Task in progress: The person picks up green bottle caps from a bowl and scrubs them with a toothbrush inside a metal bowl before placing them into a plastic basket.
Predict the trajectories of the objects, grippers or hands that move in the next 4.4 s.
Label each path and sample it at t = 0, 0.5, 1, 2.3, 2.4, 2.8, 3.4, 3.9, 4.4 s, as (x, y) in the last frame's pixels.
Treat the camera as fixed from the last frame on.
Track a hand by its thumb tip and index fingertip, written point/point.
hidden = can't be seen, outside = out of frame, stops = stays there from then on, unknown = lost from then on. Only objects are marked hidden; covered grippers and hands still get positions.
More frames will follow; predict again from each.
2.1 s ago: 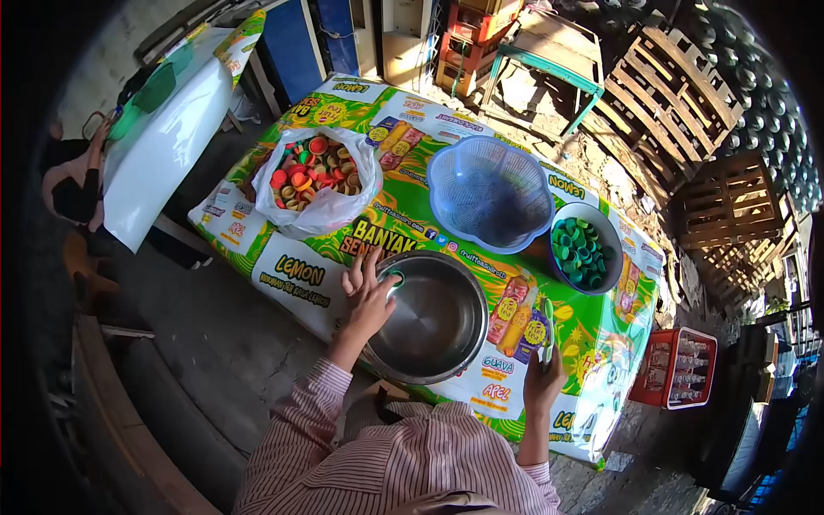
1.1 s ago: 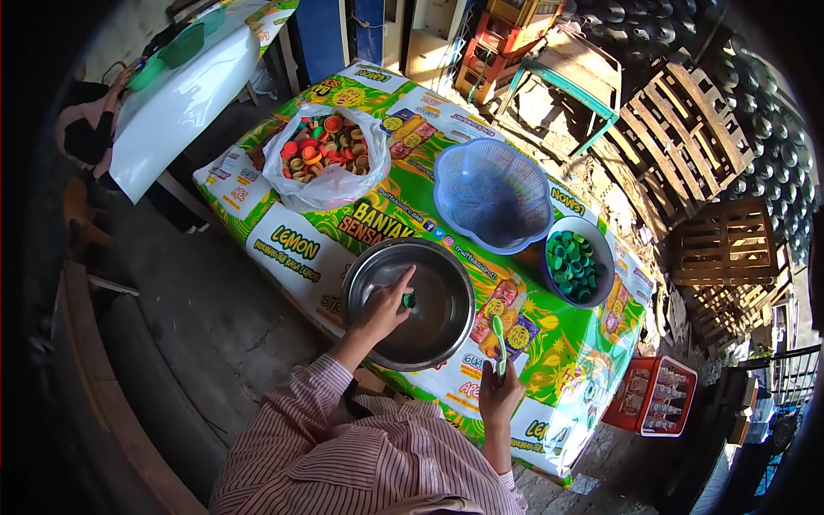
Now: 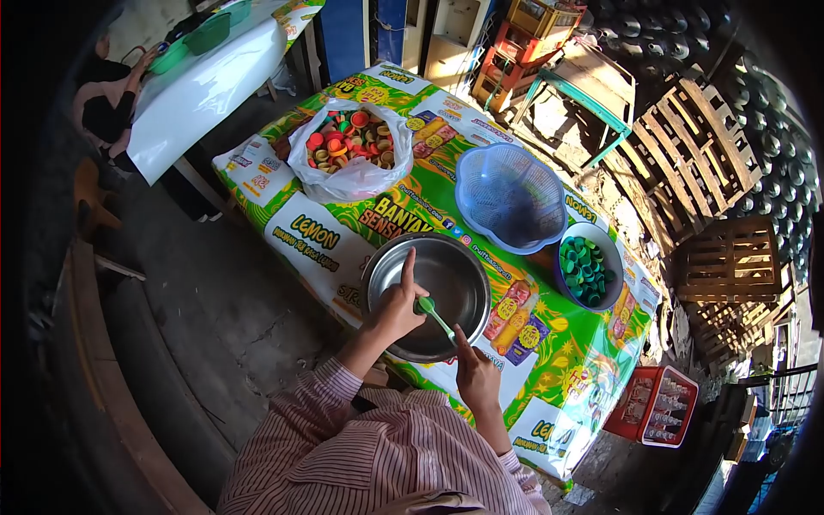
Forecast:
green and white toothbrush: (443, 324) (448, 325) (460, 322) (445, 317) (439, 319) (443, 317) stops
dark green bottle cap: (420, 306) (423, 303) (433, 297) (421, 300) (416, 300) stops
left hand: (424, 311)/(407, 249) (426, 310)/(401, 244) (428, 301)/(436, 286) (412, 289)/(422, 296) (407, 286)/(420, 297) (407, 285)/(417, 308) (408, 298)/(419, 284) (403, 287)/(415, 288) (404, 279)/(415, 299)

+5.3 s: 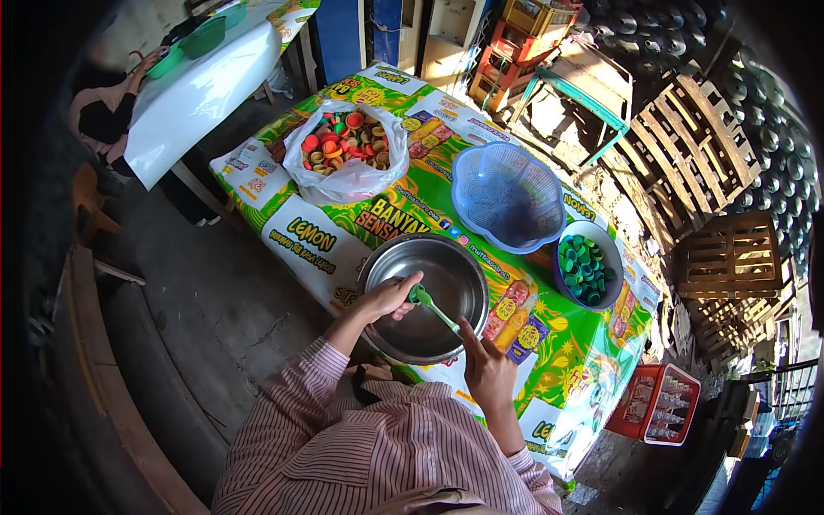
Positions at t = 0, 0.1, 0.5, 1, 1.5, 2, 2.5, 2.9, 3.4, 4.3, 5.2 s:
green and white toothbrush: (443, 317) (444, 318) (457, 314) (452, 317) (449, 312) (443, 303) (448, 305) (449, 315) (456, 321) (493, 296) (432, 322)
dark green bottle cap: (415, 294) (416, 292) (421, 296) (422, 297) (418, 289) (420, 289) (421, 297) (421, 298) (417, 298) (461, 325) hidden
left hand: (421, 272)/(410, 300) (426, 272)/(413, 299) (429, 276)/(415, 303) (424, 276)/(427, 301) (409, 273)/(425, 290) (417, 299)/(402, 254) (422, 311)/(397, 247) (423, 311)/(395, 246) (417, 312)/(387, 251) (450, 348)/(435, 282) (366, 279)/(361, 253)
right hand: (468, 346)/(464, 320) (468, 347)/(463, 322) (479, 343)/(478, 315) (472, 347)/(470, 323) (465, 346)/(466, 321) (460, 338)/(461, 310) (461, 340)/(462, 316) (463, 348)/(465, 322) (467, 355)/(472, 328) (468, 330)/(462, 332) (432, 337)/(436, 323)

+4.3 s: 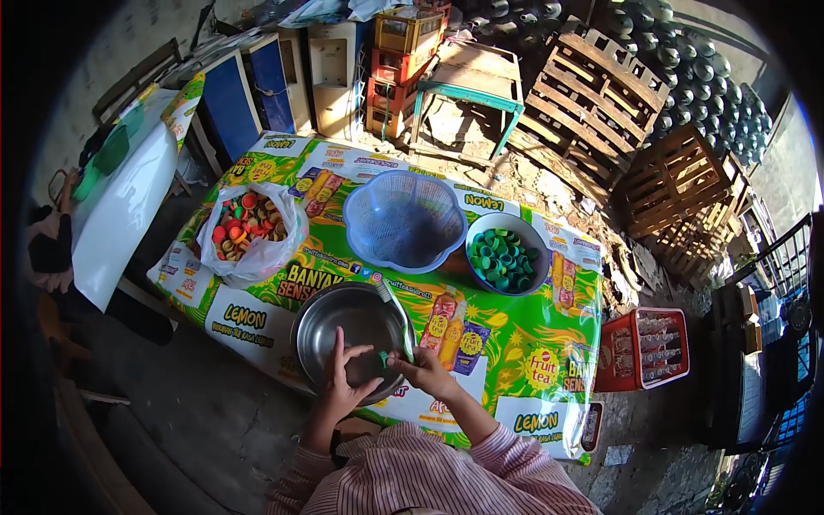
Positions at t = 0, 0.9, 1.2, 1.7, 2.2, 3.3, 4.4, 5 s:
green and white toothbrush: (403, 322) (358, 363) (328, 327) (317, 322) (328, 332) (441, 353) (388, 341) (397, 345)
green bottle cap: hidden hidden hidden hidden (246, 210) (347, 337) (337, 337) (338, 329)
left hand: (380, 381)/(340, 329) (288, 343)/(276, 323) (218, 265)/(214, 263) (259, 224)/(251, 209) (252, 218)/(242, 208) (352, 345)/(340, 293) (345, 349)/(333, 309) (346, 335)/(339, 317)
right hand: (389, 360)/(388, 363) (363, 377)/(362, 363) (322, 342)/(325, 335) (304, 334)/(307, 326) (317, 343)/(319, 337) (418, 368)/(417, 363) (398, 377)/(401, 363) (416, 374)/(413, 358)

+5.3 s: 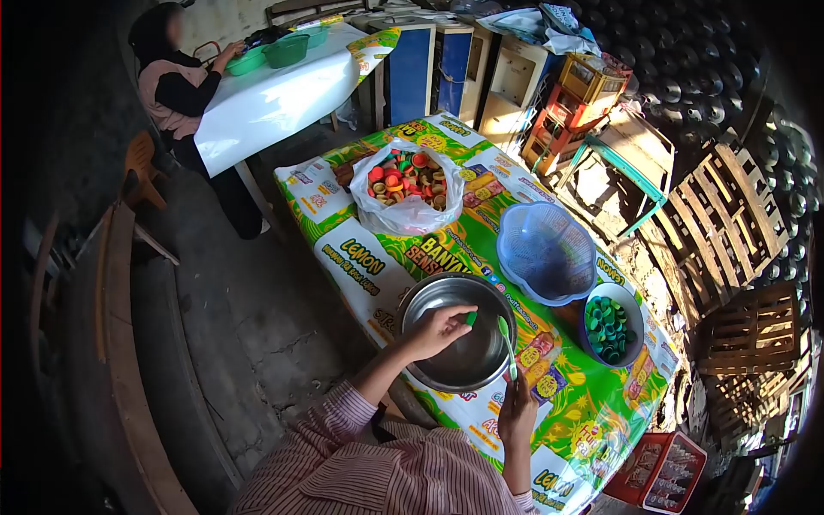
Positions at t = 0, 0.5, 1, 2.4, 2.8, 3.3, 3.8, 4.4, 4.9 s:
green and white toothbrush: (510, 349) (487, 347) (476, 343) (460, 340) (461, 339) (468, 347) (468, 349) (475, 353) (478, 352)
green bottle cap: (470, 318) (464, 320) (455, 322) (444, 322) (444, 315) (448, 324) (446, 328) (449, 334) (454, 327)
left hand: (469, 332)/(477, 313) (458, 327)/(470, 312) (450, 317)/(459, 314) (438, 307)/(445, 326) (442, 296)/(438, 325) (449, 305)/(451, 335) (454, 311)/(443, 343) (461, 318)/(445, 340) (455, 310)/(450, 335)
right hand: (511, 385)/(516, 368) (495, 385)/(499, 362) (484, 375)/(489, 351) (469, 375)/(473, 351) (473, 373)/(480, 348) (480, 380)/(486, 354) (495, 382)/(491, 353) (500, 384)/(496, 357) (484, 389)/(491, 365)

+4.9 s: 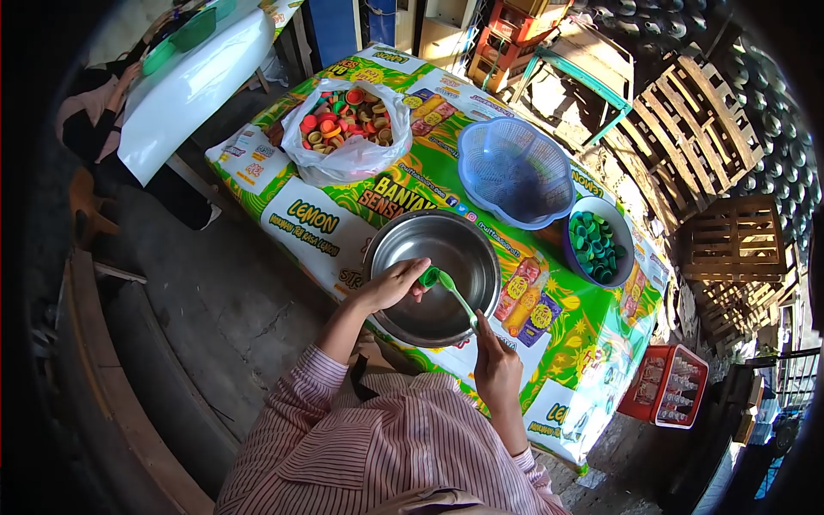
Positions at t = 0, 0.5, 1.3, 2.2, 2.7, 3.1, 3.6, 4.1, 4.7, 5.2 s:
green bottle cap: (429, 277) (432, 272) (427, 279) (442, 292) (433, 282) (435, 279) (437, 281) (432, 283) stops
left hand: (425, 258)/(426, 286) (435, 280)/(430, 259) (428, 292)/(412, 219) (434, 303)/(439, 285) (431, 296)/(433, 274) (434, 290)/(435, 270) (439, 294)/(434, 274) (436, 295)/(421, 252) (429, 292)/(416, 256) (427, 296)/(413, 254)

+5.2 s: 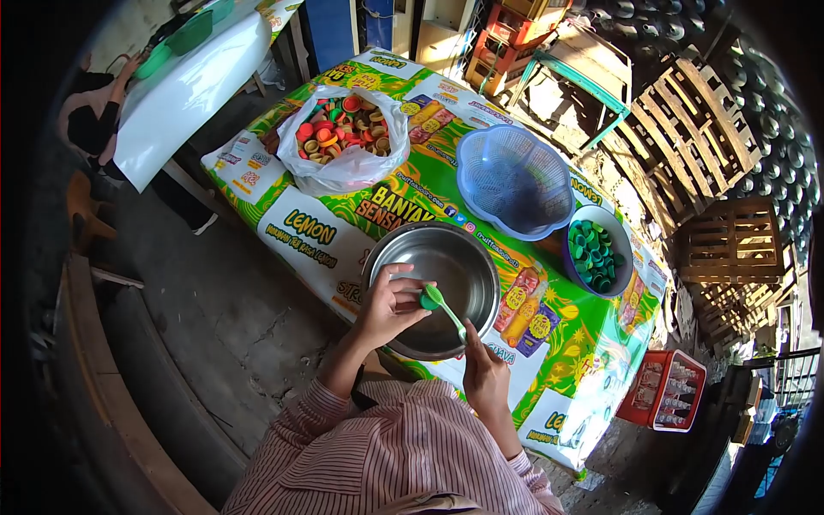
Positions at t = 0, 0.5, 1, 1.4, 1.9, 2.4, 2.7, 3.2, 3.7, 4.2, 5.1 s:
green and white toothbrush: (451, 314) (479, 294) (633, 232) (528, 285) (464, 267) (440, 245) (427, 231) (444, 234) (468, 256) (446, 218) (454, 241)
green bottle cap: (429, 299) (441, 326) hidden hidden hidden hidden hidden hidden hidden hidden hidden
bright green bottle cap: (335, 113) (335, 113) (335, 113) (335, 113) (335, 113) (335, 113) (311, 99) (347, 191) (293, 128) stops
green bottle cap: hidden hidden hidden (328, 106) (328, 106) (328, 106) (328, 106) (328, 106) (337, 106) (375, 198) hidden
left hand: (427, 311)/(412, 269) (442, 341)/(434, 284) (429, 334)/(430, 287) (413, 311)/(424, 276) (316, 122)/(313, 114) (335, 125)/(329, 107) (325, 118)/(317, 100) (359, 221)/(373, 181) (338, 113)/(334, 100) (367, 215)/(375, 190) (353, 120)/(347, 108)
right hand: (467, 352)/(466, 322) (453, 326)/(449, 338) (620, 258)/(625, 258) (510, 300)/(513, 301) (439, 287)/(449, 275) (420, 260)/(427, 249) (408, 242)/(415, 233) (407, 251)/(410, 256) (443, 279)/(460, 277) (410, 238)/(401, 237) (423, 266)/(440, 263)

